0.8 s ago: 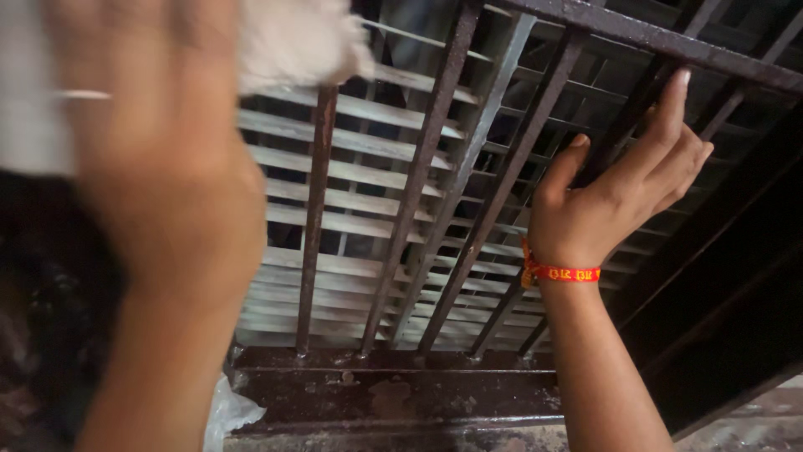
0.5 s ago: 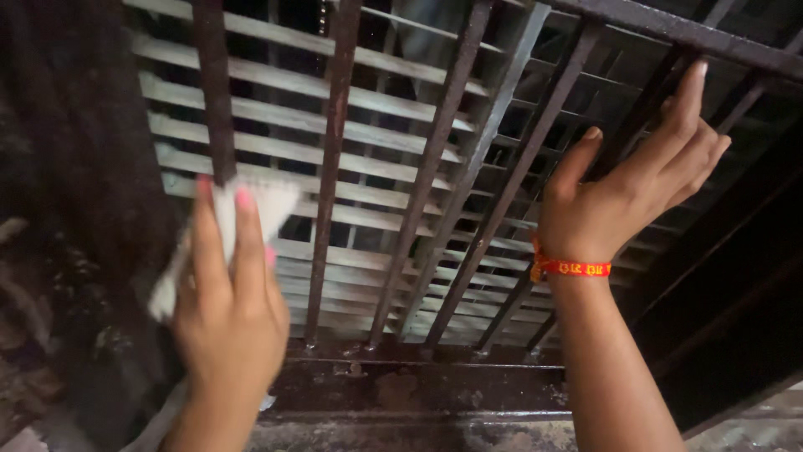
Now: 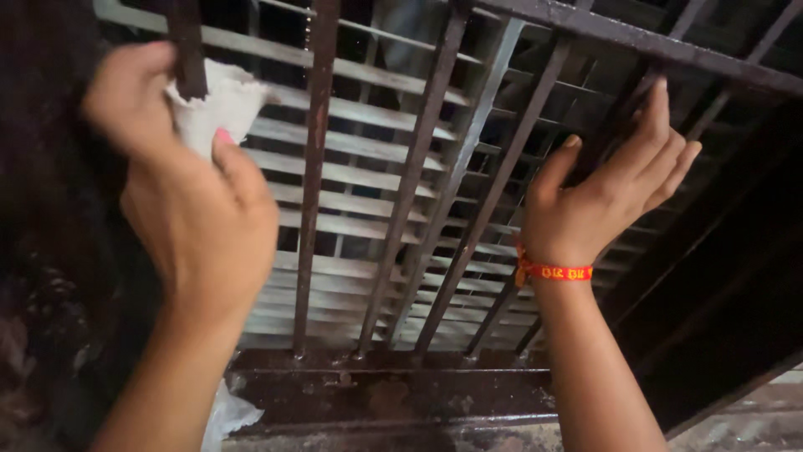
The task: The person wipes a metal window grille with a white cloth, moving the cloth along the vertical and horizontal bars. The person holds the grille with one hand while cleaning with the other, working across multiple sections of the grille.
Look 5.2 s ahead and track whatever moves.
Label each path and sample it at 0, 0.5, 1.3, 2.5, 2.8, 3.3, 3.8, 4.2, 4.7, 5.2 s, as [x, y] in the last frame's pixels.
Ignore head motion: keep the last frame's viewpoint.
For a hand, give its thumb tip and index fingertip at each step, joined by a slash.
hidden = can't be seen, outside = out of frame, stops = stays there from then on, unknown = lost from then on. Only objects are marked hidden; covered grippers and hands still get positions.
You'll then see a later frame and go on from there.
white cloth: [213, 107] [240, 314] [239, 315] [215, 195] [325, 106] [321, 267] [332, 284] [314, 305] [373, 255] [430, 46]
left hand: [216, 156]/[170, 95] [239, 313]/[212, 286] [234, 315]/[193, 281] [208, 265]/[178, 200] [321, 162]/[336, 102] [325, 272]/[329, 240] [325, 264]/[296, 244] [308, 297]/[282, 271] [375, 318]/[374, 270] [436, 166]/[454, 90]
right hand: [575, 161]/[658, 96] [573, 158]/[641, 100] [578, 160]/[616, 124] [578, 158]/[612, 126] [574, 156]/[611, 127] [578, 158]/[613, 125] [577, 159]/[607, 128] [581, 161]/[607, 134] [577, 158]/[605, 130] [575, 158]/[600, 136]

